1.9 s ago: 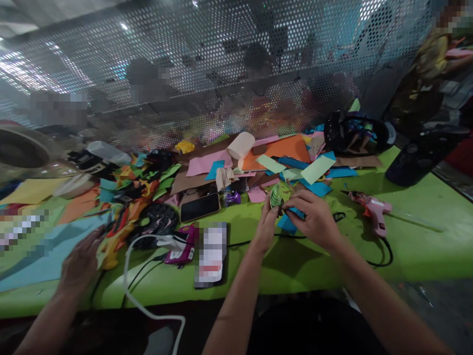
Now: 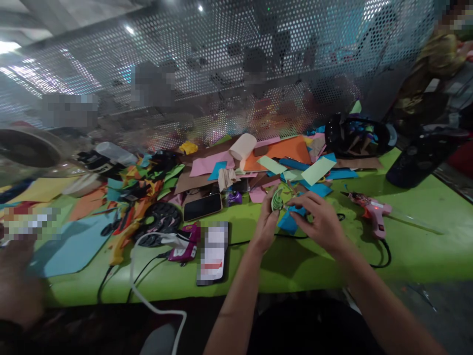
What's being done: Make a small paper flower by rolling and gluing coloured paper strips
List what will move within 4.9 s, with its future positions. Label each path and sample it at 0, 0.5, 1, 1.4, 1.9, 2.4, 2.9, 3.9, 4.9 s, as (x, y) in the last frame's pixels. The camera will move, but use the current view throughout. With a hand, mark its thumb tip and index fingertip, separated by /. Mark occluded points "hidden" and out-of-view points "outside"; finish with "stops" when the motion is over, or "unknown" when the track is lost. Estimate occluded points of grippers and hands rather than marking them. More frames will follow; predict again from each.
pink hot glue gun: (374, 210) (375, 211) (381, 204) (364, 203) (327, 209) (324, 210) (323, 211) (325, 211) (327, 210)
right hand: (295, 211)/(288, 207) (377, 214)/(397, 217) (373, 215)/(396, 203) (356, 218)/(356, 210) (323, 220)/(319, 222) (319, 220)/(310, 218) (317, 222)/(310, 219) (317, 220)/(317, 223) (319, 220)/(316, 220)

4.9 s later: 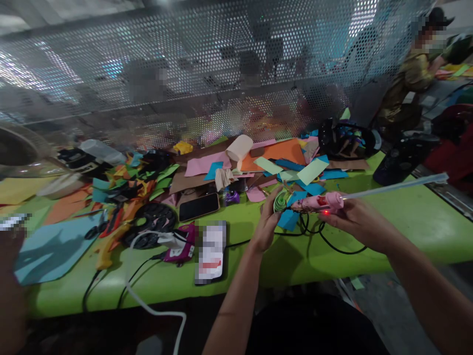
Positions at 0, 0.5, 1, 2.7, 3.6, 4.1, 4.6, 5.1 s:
pink hot glue gun: (324, 203) (319, 206) (324, 203) (321, 204) (352, 197) (350, 206) stops
right hand: (317, 213)/(313, 215) (314, 215)/(312, 217) (317, 211)/(312, 211) (315, 214)/(316, 216) (345, 196)/(353, 212) (327, 204)/(320, 204) (288, 207)/(284, 211) (287, 210)/(286, 216)

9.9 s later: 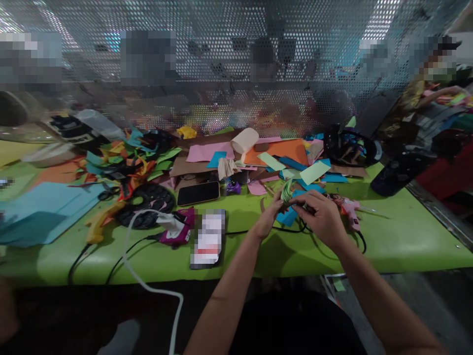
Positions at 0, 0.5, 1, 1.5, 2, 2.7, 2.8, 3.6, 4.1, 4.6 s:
rolled green paper flower: (286, 191) (283, 192) (286, 185) (289, 186) (290, 188) (289, 188) (287, 186) (298, 197) (295, 199) (292, 199)
left hand: (283, 200)/(289, 185) (286, 210)/(287, 193) (286, 200)/(288, 195) (288, 200)/(289, 201) (290, 202)/(290, 194) (287, 201)/(287, 201) (287, 200)/(286, 194) (288, 201)/(291, 192) (286, 208)/(294, 196) (287, 209)/(296, 192)
right hand: (295, 205)/(289, 206) (305, 198)/(300, 194) (296, 192)/(292, 190) (296, 195)/(293, 195) (296, 197)/(295, 199) (296, 197)/(293, 199) (298, 195)/(295, 196) (308, 204)/(303, 191) (305, 205)/(300, 189) (352, 208)/(358, 206)

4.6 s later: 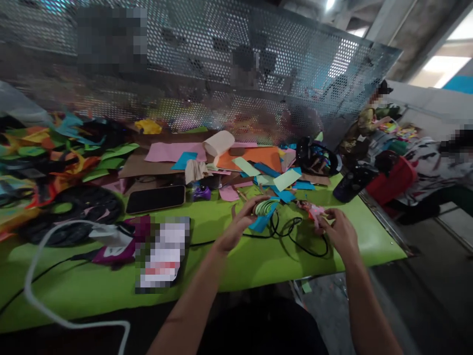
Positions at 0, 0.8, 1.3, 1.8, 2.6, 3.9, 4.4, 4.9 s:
rolled green paper flower: (265, 207) (275, 222) (277, 229) (276, 228) (276, 234) stops
pink hot glue gun: (316, 214) (329, 210) (319, 211) (311, 219) (308, 227) stops
left hand: (259, 218)/(269, 200) (264, 224)/(271, 218) (268, 222)/(272, 223) (268, 225)/(271, 222) (270, 234)/(275, 229) (270, 241)/(274, 234) stops
right hand: (318, 215)/(323, 213) (326, 222)/(328, 211) (316, 226)/(315, 226) (309, 233)/(309, 228) (304, 234)/(308, 234) (303, 233)/(307, 233) (306, 232)/(312, 233) (306, 233)/(311, 234)

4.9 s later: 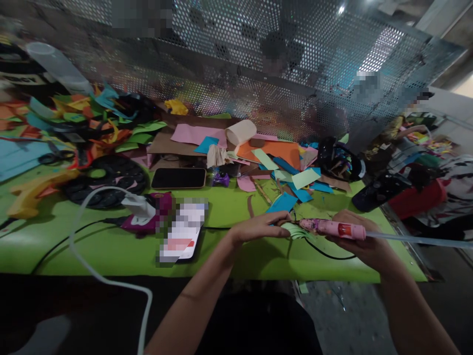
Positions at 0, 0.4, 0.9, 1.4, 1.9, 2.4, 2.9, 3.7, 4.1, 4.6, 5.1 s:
rolled green paper flower: (295, 231) (294, 233) (295, 229) (294, 228) (290, 220) (289, 215) (292, 219) (291, 218) (288, 216) (284, 202) (284, 189)
pink hot glue gun: (338, 229) (330, 228) (340, 228) (344, 217) (329, 211) (340, 216) stops
left hand: (291, 236)/(289, 230) (291, 238)/(293, 232) (290, 234)/(289, 228) (290, 233)/(291, 228) (292, 233)/(289, 220) (294, 227)/(289, 219) (292, 231)/(295, 224) (299, 234)/(299, 224) (301, 233)/(301, 222) (284, 223)/(287, 202) (281, 203)/(281, 198)
right hand: (328, 236)/(331, 237) (322, 234)/(329, 237) (331, 236)/(336, 238) (327, 226)/(321, 218) (324, 212)/(327, 222) (325, 222)/(321, 205) (301, 216)/(298, 213) (298, 211)/(296, 213) (296, 209)/(294, 210) (296, 199)/(291, 192) (300, 190)/(297, 182)

